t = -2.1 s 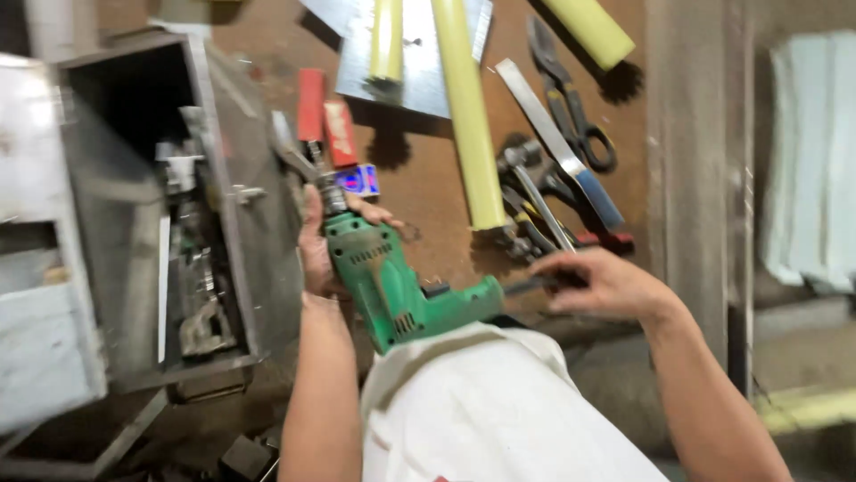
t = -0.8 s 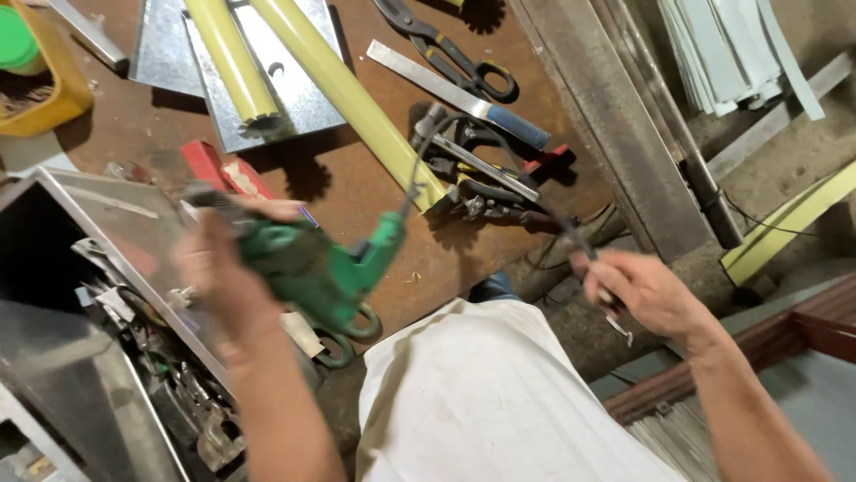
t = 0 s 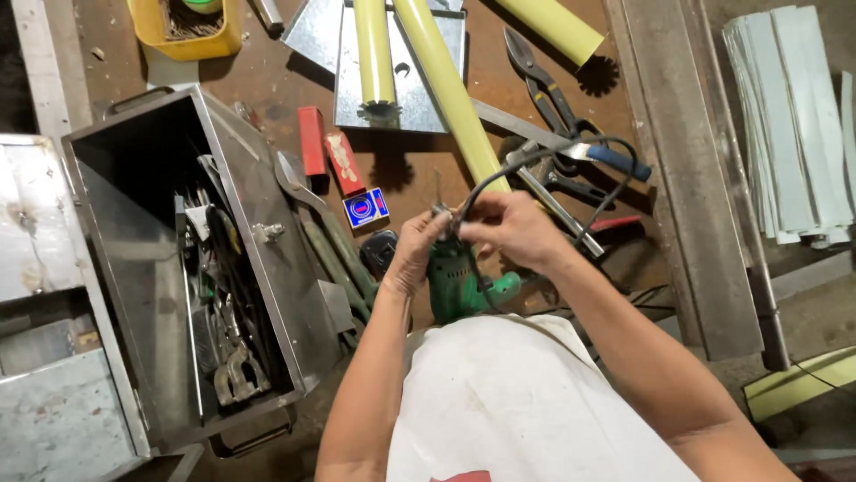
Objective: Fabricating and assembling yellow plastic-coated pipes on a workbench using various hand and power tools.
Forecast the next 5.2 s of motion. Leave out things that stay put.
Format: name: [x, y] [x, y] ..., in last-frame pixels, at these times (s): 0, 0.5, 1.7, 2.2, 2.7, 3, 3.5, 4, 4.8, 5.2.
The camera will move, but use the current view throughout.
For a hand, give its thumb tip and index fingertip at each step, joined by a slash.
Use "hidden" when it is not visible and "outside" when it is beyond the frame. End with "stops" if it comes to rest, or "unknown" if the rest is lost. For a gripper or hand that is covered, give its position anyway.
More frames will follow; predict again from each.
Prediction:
green corded electric drill: [457, 278] [461, 273] [466, 263] [465, 271] [467, 272] [467, 273] [468, 271] [468, 273] stops
small metal chuck key: [452, 224] hidden [465, 216] [472, 223] [471, 225] [470, 220] [467, 215] [463, 229] [472, 219] [469, 218]
dark twist drill bit: [437, 187] [450, 201] [447, 195] [446, 198] [445, 203] [444, 202] [445, 199] [444, 197] [451, 201] [450, 207]
left hand: [445, 216]/[458, 216] [465, 228]/[468, 230] [464, 219]/[469, 221] [465, 218]/[470, 227] [465, 224]/[467, 230] [467, 226]/[466, 223] [462, 224]/[464, 217] [460, 241]/[451, 218] [466, 237]/[449, 224] [470, 235]/[445, 229]
right hand: [462, 231]/[459, 220] [462, 150]/[496, 138] [473, 209]/[477, 201] [492, 209]/[494, 229] [476, 226]/[481, 217] [485, 213]/[475, 219] [482, 211]/[470, 214] [472, 208]/[473, 237] [467, 205]/[486, 222] [469, 199]/[473, 228]

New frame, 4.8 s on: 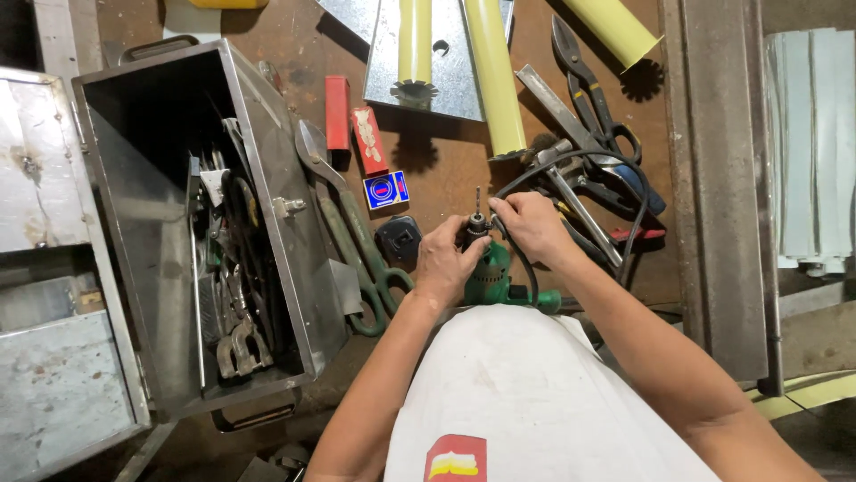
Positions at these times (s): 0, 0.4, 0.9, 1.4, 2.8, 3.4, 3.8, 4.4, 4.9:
small metal chuck key: [492, 220] [490, 219] hidden hidden [494, 226] [497, 227] [496, 223] [511, 226] [501, 202]
dark twist drill bit: [477, 199] [475, 206] hidden hidden [478, 201] [483, 204] [483, 202] [501, 206] [475, 197]
left hand: [487, 240]/[471, 223] [492, 238]/[467, 228] [482, 233]/[467, 225] [483, 229]/[472, 218] [488, 243]/[477, 224] [490, 247]/[477, 221] [492, 245]/[481, 218] [504, 248]/[487, 225] [501, 233]/[464, 223]
right hand: [490, 204]/[506, 225] [493, 199]/[493, 229] [479, 193]/[479, 229] [482, 192]/[477, 224] [499, 193]/[501, 230] [500, 194]/[499, 227] [493, 201]/[492, 225] [521, 208]/[518, 220] [514, 199]/[528, 203]

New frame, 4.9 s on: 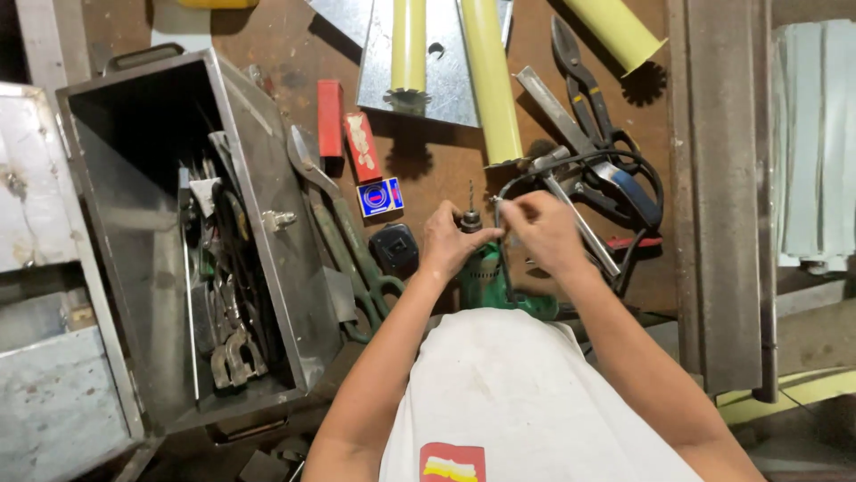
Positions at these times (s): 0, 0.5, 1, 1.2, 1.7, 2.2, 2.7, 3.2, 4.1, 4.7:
dark twist drill bit: [471, 194] [467, 186] [436, 169] [441, 185] [452, 189] [453, 194] [447, 187] [445, 187] [452, 225] [469, 206]
left hand: [496, 232]/[459, 221] [470, 197]/[465, 193] [444, 174]/[450, 175] [447, 194]/[447, 186] [456, 201]/[456, 190] [457, 202]/[458, 191] [452, 196]/[454, 188] [446, 196]/[448, 187] [438, 197]/[446, 193] [364, 168]/[354, 160]
right hand: [510, 199]/[524, 203] [466, 230]/[468, 212] [459, 222]/[472, 210] [457, 221]/[465, 201] [457, 210]/[457, 202] [459, 211]/[460, 202] [458, 213]/[462, 205] [453, 218]/[456, 212] [461, 214]/[450, 220] [469, 206]/[468, 207]

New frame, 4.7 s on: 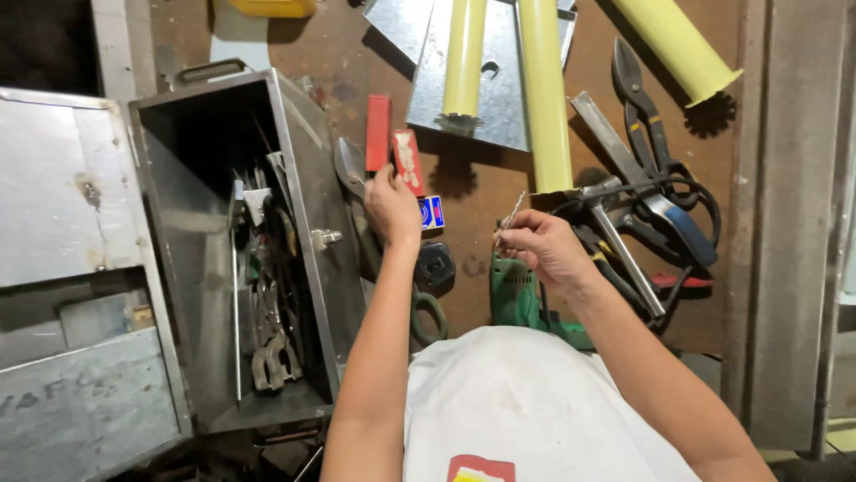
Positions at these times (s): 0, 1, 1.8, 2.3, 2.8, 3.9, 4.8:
dark twist drill bit: [504, 230] hidden hidden hidden hidden hidden [455, 221]
thin shiny drill bit: [516, 208] [515, 221] [466, 200] hidden hidden [500, 204] [494, 218]
red plastic case of drill bits: [377, 133] [386, 115] [406, 195] [432, 207] [415, 210] [435, 221] [424, 239]
left hand: [398, 176]/[389, 167] [394, 125]/[372, 124] [409, 188]/[408, 187] [444, 203]/[422, 185] [408, 202]/[406, 185] [419, 206]/[439, 200] [410, 217]/[433, 217]
right hand: [505, 231]/[503, 230] [511, 248]/[508, 243] [474, 221]/[476, 215] [498, 202]/[472, 204] [502, 211]/[475, 215] [511, 213]/[482, 212] [506, 226]/[489, 227]

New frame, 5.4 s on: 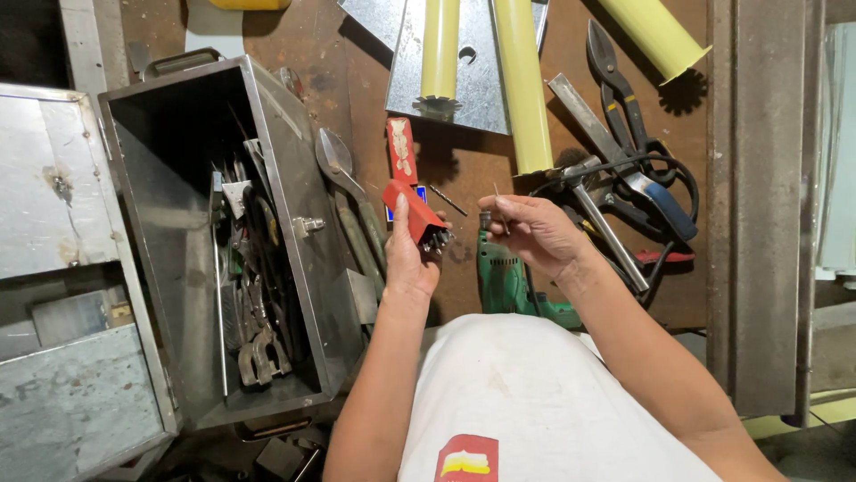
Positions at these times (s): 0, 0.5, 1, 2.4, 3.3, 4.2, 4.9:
red plastic case of drill bits: [415, 214] [408, 221] [404, 232] [401, 242] [424, 195] [394, 160] [247, 136]
red case lid with torn label: [401, 150] [401, 150] [401, 150] [397, 134] [489, 203] [394, 170] [280, 197]
left hand: [398, 199]/[420, 201] [389, 207]/[414, 205] [388, 215]/[410, 218] [383, 229]/[404, 239] [415, 194]/[446, 201] [379, 152]/[408, 157] [270, 151]/[268, 152]
right hand: [502, 203]/[485, 207] [504, 200]/[491, 207] [463, 189]/[461, 187] [395, 164]/[426, 156] [459, 216]/[466, 198] [403, 164]/[408, 154] [476, 220]/[481, 216]

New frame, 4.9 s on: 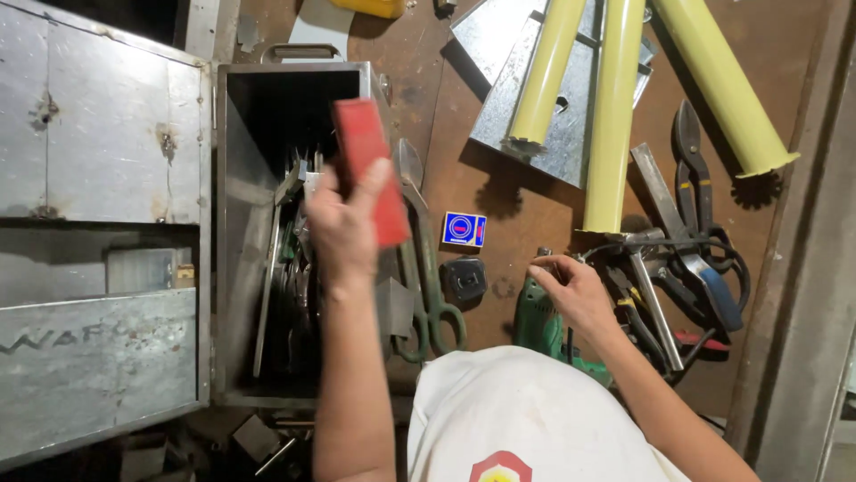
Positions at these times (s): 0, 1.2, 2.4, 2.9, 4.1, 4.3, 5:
green corded electric drill: [539, 321] [539, 321] [590, 414] [605, 449] [603, 454] [585, 459] [569, 467]
thin shiny drill bit: hidden hidden [559, 265] [602, 310] hidden hidden hidden
red plastic case of drill bits: [364, 147] [336, 157] stops
red case lid with torn label: [384, 214] [324, 188] stops
left hand: [381, 166]/[374, 165] [517, 284]/[517, 276] [553, 246]/[556, 245] [601, 310]/[605, 293] [615, 330]/[621, 350] [617, 324]/[631, 342] [575, 333]/[596, 355]
right hand: [533, 272]/[534, 268] [588, 277]/[584, 272] [573, 424]/[590, 365] [595, 469]/[615, 409] [589, 467]/[611, 397] outside/[618, 400] outside/[622, 467]

